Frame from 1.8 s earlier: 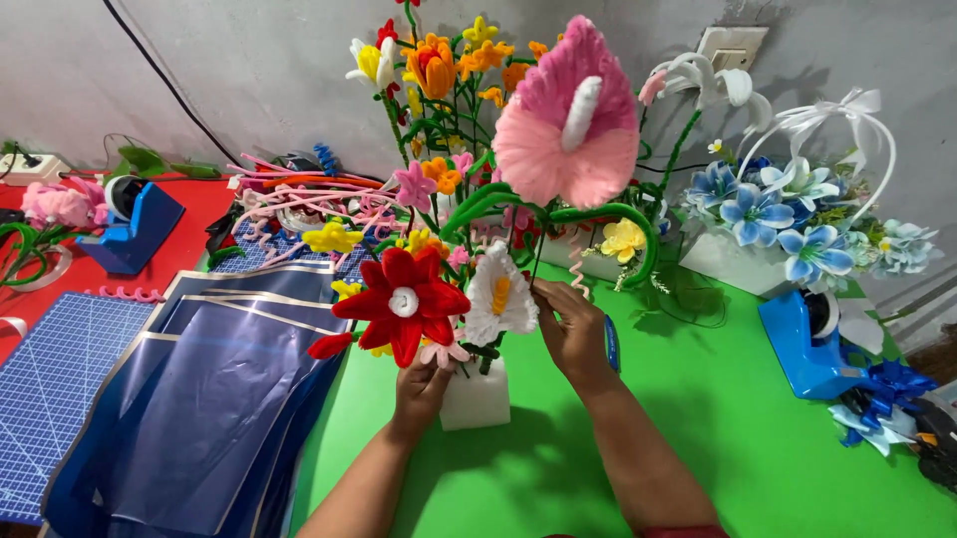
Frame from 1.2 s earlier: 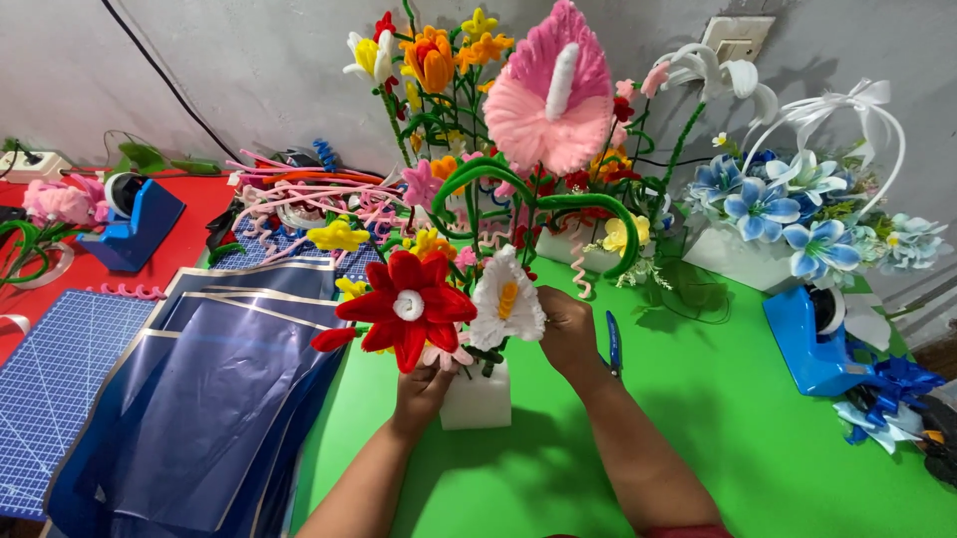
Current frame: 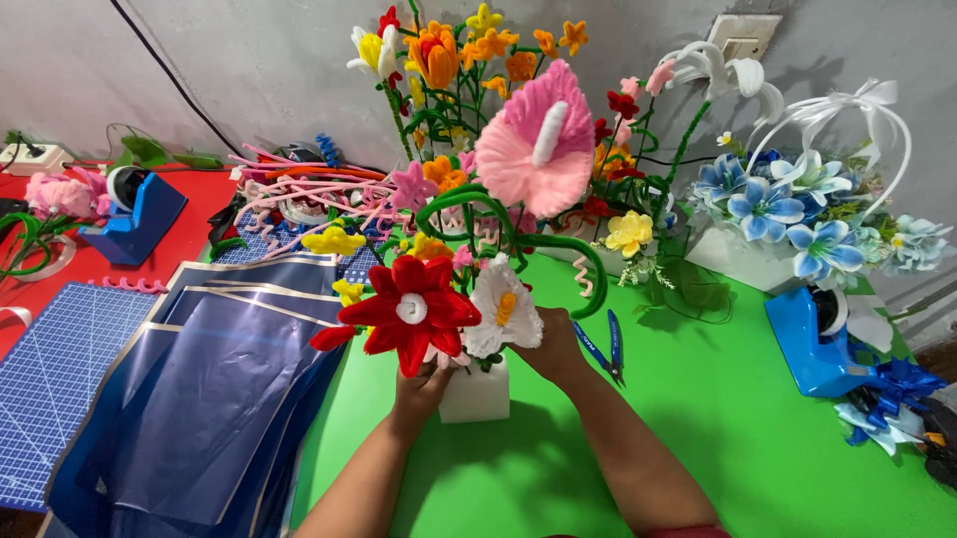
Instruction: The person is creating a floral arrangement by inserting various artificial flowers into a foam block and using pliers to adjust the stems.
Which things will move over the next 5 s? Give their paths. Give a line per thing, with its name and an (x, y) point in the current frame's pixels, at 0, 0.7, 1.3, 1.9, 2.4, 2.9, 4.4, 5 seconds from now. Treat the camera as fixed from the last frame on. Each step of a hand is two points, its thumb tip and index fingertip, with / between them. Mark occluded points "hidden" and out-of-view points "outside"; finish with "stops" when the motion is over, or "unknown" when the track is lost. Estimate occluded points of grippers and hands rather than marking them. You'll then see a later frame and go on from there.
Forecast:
pink pipe-cleaner anthurium flower: (537, 157) (485, 155) (519, 180) (503, 196) (495, 198) (463, 188) (430, 195) (400, 185)
white foam block holding mixed flowers: (474, 389) (475, 389) (477, 389) (475, 389) (477, 390) (475, 386) (471, 382) (452, 355)
left hand: (458, 354)/(451, 361) (458, 355)/(454, 369) (460, 354)/(441, 379) (457, 354)/(456, 354) (463, 353)/(455, 365) (449, 354)/(443, 352) (440, 353)/(432, 350) (423, 329)/(420, 329)
right hand: (501, 317)/(502, 334) (487, 323)/(489, 336) (488, 325)/(490, 336) (481, 333)/(483, 342) (482, 336)/(482, 344) (489, 357)/(492, 340) (474, 340)/(482, 336) (461, 342)/(465, 306)

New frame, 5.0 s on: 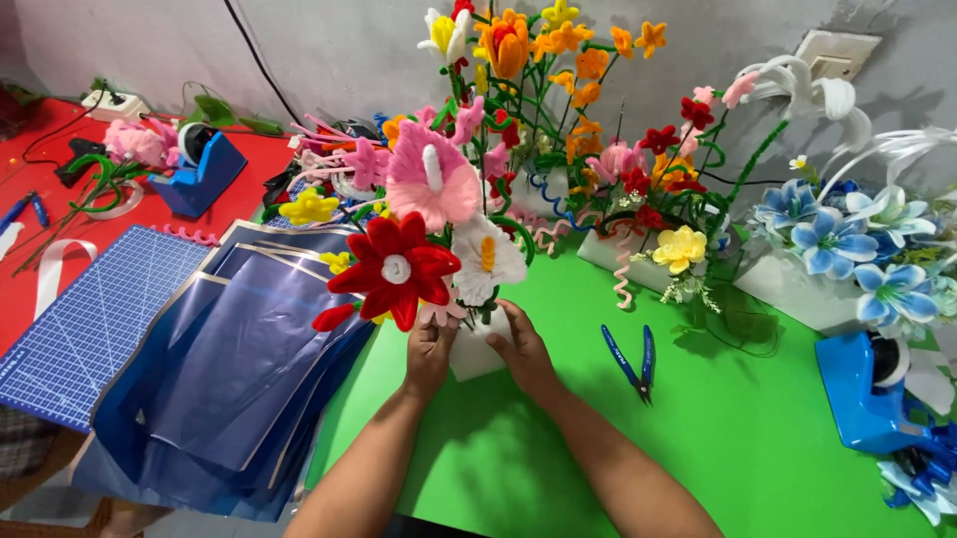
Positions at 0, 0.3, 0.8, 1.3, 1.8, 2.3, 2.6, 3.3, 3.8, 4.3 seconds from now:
white foam block holding mixed flowers: (477, 347) (477, 348) (482, 355) (483, 354) (484, 353) (482, 351) (485, 347) (484, 347) (484, 347) (503, 371)
left hand: (452, 318)/(449, 317) (459, 315)/(451, 305) (459, 321)/(459, 309) (451, 324)/(458, 329) (458, 321)/(458, 319) (473, 337)/(437, 304) (488, 346)/(458, 315) (488, 347)/(463, 326) (488, 343)/(464, 322) (503, 361)/(489, 336)
right hand: (488, 335)/(497, 301) (487, 332)/(496, 302) (491, 321)/(495, 317) (503, 321)/(500, 321) (501, 320)/(499, 313) (489, 334)/(502, 308) (488, 335)/(509, 304) (504, 339)/(500, 313) (494, 346)/(500, 311) (523, 362)/(515, 327)

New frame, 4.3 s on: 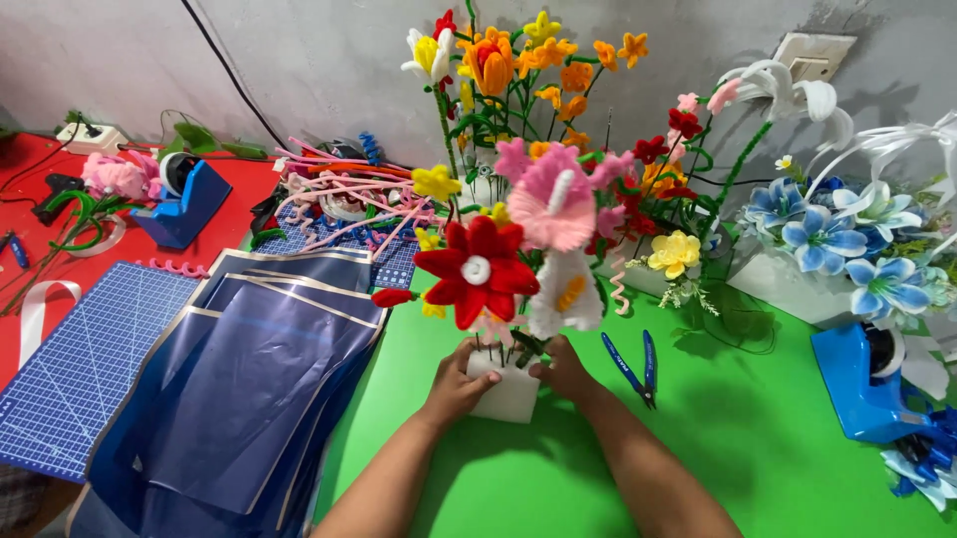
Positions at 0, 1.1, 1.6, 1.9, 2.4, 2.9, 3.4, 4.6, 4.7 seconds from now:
white foam block holding mixed flowers: (504, 386) (535, 385) (535, 384) (534, 385) (532, 390) stops
left hand: (503, 376)/(487, 352) (515, 368)/(511, 337) (518, 371)/(517, 341) stops
right hand: (523, 376)/(512, 340) (544, 392)/(547, 361) (546, 386)/(565, 340) (543, 385)/(557, 337) (557, 369)/(573, 328) (557, 352)/(556, 327) (545, 349)/(548, 338) (565, 353)/(553, 338) (565, 355)/(553, 339)

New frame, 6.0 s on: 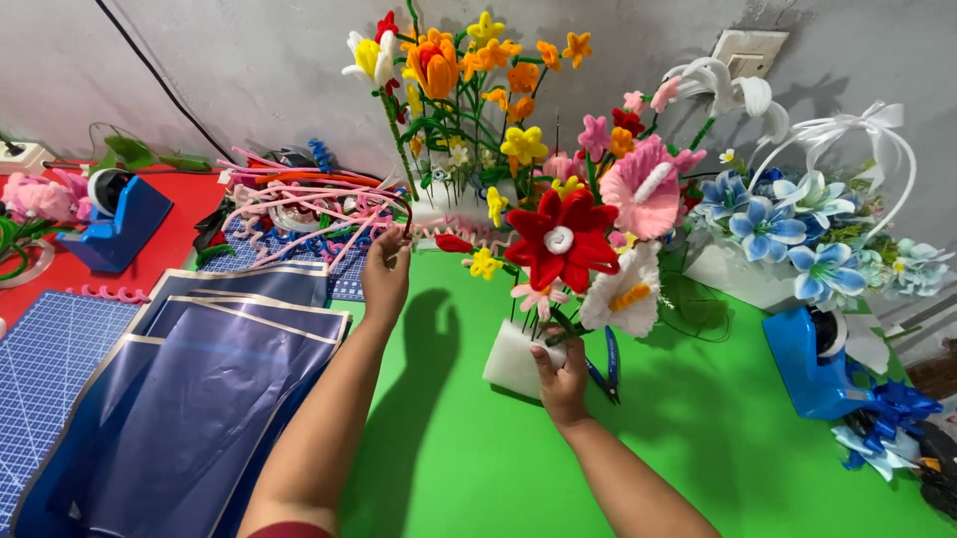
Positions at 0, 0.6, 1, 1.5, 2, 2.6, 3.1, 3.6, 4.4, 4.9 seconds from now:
white and yellow pipe-cleaner flower: (369, 58) (368, 58) (365, 54) (362, 59) (349, 33) (277, 39) (199, 92) (211, 282) (435, 149) (463, 155)
left hand: (407, 247)/(399, 232) (415, 196)/(406, 183) (413, 190)/(413, 189) (407, 191)/(408, 189) (404, 181)/(402, 178) (390, 166)/(388, 173) (393, 224)/(391, 228) (441, 349)/(438, 351) (484, 317)/(479, 322) (489, 327)/(478, 331)
right hand: (530, 346)/(548, 335) (522, 360)/(535, 337) (523, 361)/(541, 387) (522, 361)/(528, 362) (522, 359)/(525, 355) (524, 356)/(543, 324) (516, 349)/(537, 324) (516, 350)/(539, 323) (516, 347)/(527, 333) (512, 349)/(527, 329)

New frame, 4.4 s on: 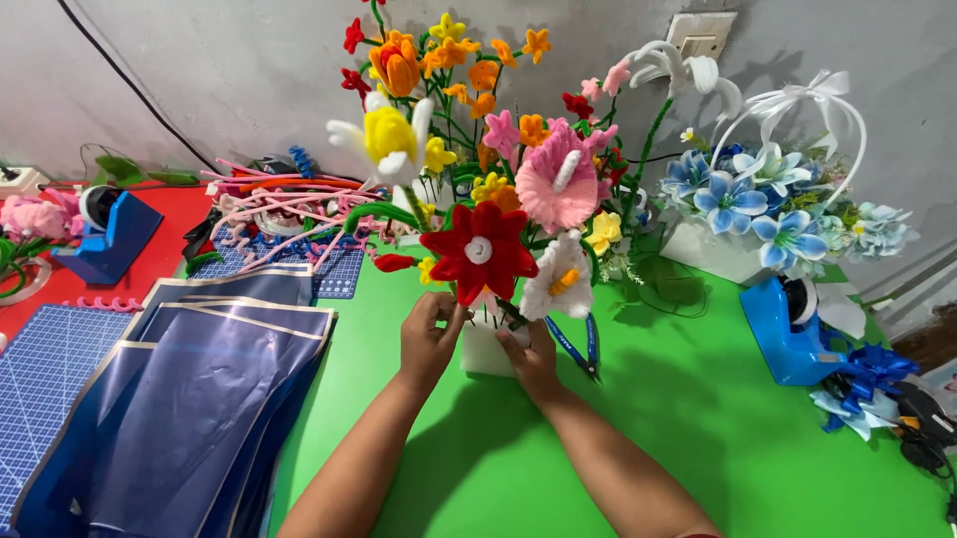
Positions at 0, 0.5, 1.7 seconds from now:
white and yellow pipe-cleaner flower: (387, 139) (417, 146) (398, 193)
left hand: (459, 303)/(454, 308) (466, 313)/(456, 318) (473, 325)/(466, 326)

